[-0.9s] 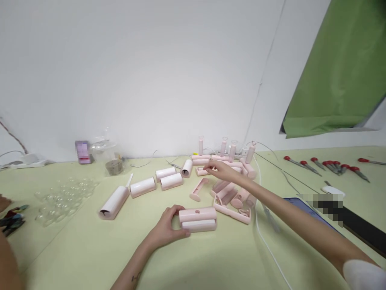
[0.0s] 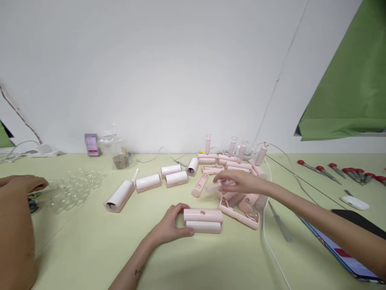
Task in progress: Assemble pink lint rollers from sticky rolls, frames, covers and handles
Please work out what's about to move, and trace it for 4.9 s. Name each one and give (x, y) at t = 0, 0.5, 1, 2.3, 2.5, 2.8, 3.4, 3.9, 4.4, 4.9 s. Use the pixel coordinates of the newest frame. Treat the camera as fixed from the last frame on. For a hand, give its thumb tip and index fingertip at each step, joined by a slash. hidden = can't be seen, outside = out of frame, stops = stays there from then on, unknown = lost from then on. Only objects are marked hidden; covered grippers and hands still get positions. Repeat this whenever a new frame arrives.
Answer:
translucent pink handle tube: (214, 187) (209, 206) (203, 209) (205, 197) (205, 197) (204, 199) (206, 199) stops
pink handle cap with heart loop: hidden hidden hidden hidden hidden (233, 189) (236, 186) (222, 203) (208, 187) (207, 185)
left hand: (192, 234)/(190, 210) (193, 234)/(191, 211) (192, 233)/(191, 211) (220, 188)/(208, 199) (223, 190)/(209, 200) (221, 190)/(209, 201) (221, 190)/(210, 201) (222, 190)/(211, 201) (200, 189)/(213, 203) (197, 186)/(212, 204)
right hand: (221, 187)/(216, 183) (218, 204)/(212, 205) (210, 207)/(212, 211) (250, 204)/(244, 206) (246, 203)/(238, 206) (233, 199)/(235, 203) (230, 191)/(229, 195) (223, 210)/(226, 208) (209, 182)/(212, 186) (206, 183)/(209, 188)

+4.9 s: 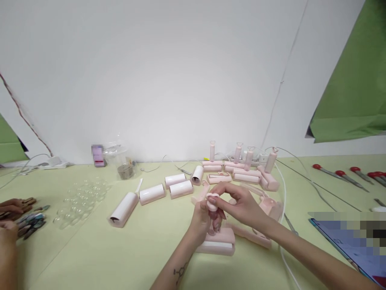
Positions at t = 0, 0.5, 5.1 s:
pink roller head with white roll: (217, 240) (217, 240) (170, 174)
translucent pink roller cover: (216, 250) (216, 250) (167, 179)
translucent pink handle tube: (215, 217) (214, 221) (168, 162)
pink handle cap with heart loop: (212, 201) (214, 205) (166, 152)
left hand: (202, 201)/(219, 221) (200, 189)/(220, 218) (1, 239)/(34, 211)
right hand: (212, 199)/(215, 204) (214, 202)/(215, 208) (168, 162)/(168, 157)

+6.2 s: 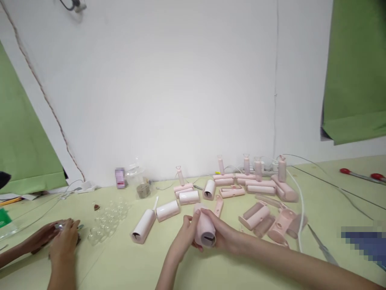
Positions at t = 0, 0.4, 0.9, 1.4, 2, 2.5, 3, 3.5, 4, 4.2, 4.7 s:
white sticky roll: (206, 230) (247, 241) (257, 244) (267, 259) (263, 274) (264, 275) (227, 229) (229, 232) (252, 253) (249, 250) (247, 249)
translucent pink roller cover: (198, 226) (232, 225) (202, 212) (203, 226) (203, 217) stops
round pink roll end cap: hidden hidden (245, 217) (244, 223) (231, 221) (222, 217) (213, 214) (220, 223) (261, 260) (254, 253) (254, 255)
round pink roll end cap: hidden hidden (243, 231) (245, 242) (245, 266) (246, 265) (235, 244) (240, 240) hidden hidden hidden
left hand: (197, 217)/(196, 213) (233, 210)/(226, 215) (205, 215)/(198, 205) (203, 229)/(192, 213) (231, 219)/(231, 213) (238, 235)/(247, 229) (217, 219)/(215, 206) (223, 233)/(225, 215) (250, 268)/(265, 252) (250, 265)/(250, 239) (216, 212)/(218, 208)

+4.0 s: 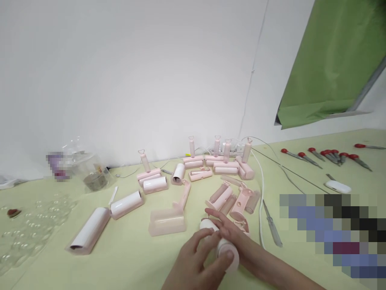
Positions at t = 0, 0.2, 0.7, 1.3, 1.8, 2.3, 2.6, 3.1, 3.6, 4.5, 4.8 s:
white sticky roll: (217, 240) (214, 239) (213, 233) (233, 224) (222, 246) (219, 243) (227, 250) (213, 240) (198, 222) (193, 233) (194, 243)
pink roller frame: (183, 197) (183, 197) (184, 194) (197, 207) (200, 245) (206, 255) (213, 261) (218, 269) (206, 237) (206, 246) (207, 255)
round pink roll end cap: (228, 256) (222, 251) (219, 244) (248, 240) (240, 259) (233, 279) outside (235, 244) hidden hidden hidden
left hand: (216, 264)/(234, 251) (216, 261)/(222, 244) (184, 204)/(187, 198) (197, 200)/(196, 187) (197, 218)/(212, 230) (198, 221)/(218, 223) (207, 230)/(218, 225) (195, 223)/(206, 219) (188, 220)/(187, 214) (200, 242)/(193, 226) (200, 254)/(195, 233)
right hand: (219, 226)/(206, 210) (221, 252)/(205, 207) (220, 247)/(204, 210) (251, 244)/(225, 195) (231, 285)/(219, 212) (229, 282)/(214, 206) outside/(217, 212) (235, 245)/(212, 224) (216, 242)/(213, 207) (217, 247)/(203, 218) (221, 247)/(214, 241)

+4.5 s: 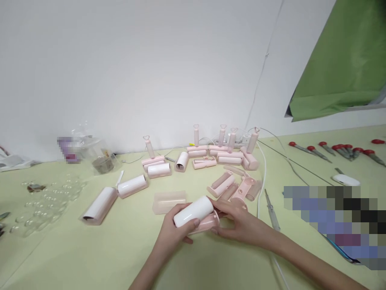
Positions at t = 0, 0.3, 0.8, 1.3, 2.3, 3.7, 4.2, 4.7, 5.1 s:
white sticky roll: (194, 212) (194, 221) (196, 226) (198, 232) (214, 216) (185, 220) stops
translucent pink roller cover: (169, 201) (169, 201) (169, 201) (169, 201) (182, 208) (186, 224) stops
pink roller frame: (205, 224) (206, 231) (209, 237) (210, 244) (224, 212) (184, 211) stops
left hand: (200, 219)/(193, 207) (199, 230)/(195, 214) (199, 240)/(197, 219) (198, 251)/(199, 225) (170, 216)/(163, 193) (177, 221)/(171, 197) (177, 223)/(175, 203) stops
right hand: (215, 225)/(204, 200) (220, 226)/(213, 221) (224, 235)/(216, 236) (225, 247)/(208, 220) (217, 198)/(214, 184) (188, 180)/(182, 179) (228, 167)/(228, 164) (185, 195)/(189, 190) (186, 202)/(191, 197)

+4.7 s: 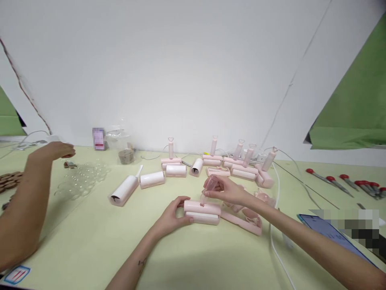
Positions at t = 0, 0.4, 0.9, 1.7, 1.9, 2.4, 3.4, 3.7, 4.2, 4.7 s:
pink roller frame: (202, 207) (202, 208) (202, 208) (210, 209) stops
translucent pink handle tube: (210, 188) (208, 192) (207, 193) (210, 194) (211, 189) (208, 194) stops
left hand: (193, 220)/(191, 200) (193, 220)/(191, 200) (193, 220)/(190, 201) (225, 185)/(216, 172) (223, 178)/(212, 187) (221, 183)/(213, 190) (221, 189)/(212, 200) (219, 191)/(211, 201) (221, 197)/(212, 201) (211, 174)/(206, 193)
right hand: (205, 193)/(208, 190) (205, 199)/(209, 196) (201, 201)/(210, 197) (268, 187)/(260, 188) (267, 185)/(260, 187) (236, 183)/(236, 182) (203, 181)/(216, 183) (201, 177)/(214, 183) (196, 180)/(202, 182) (196, 181)/(187, 191)

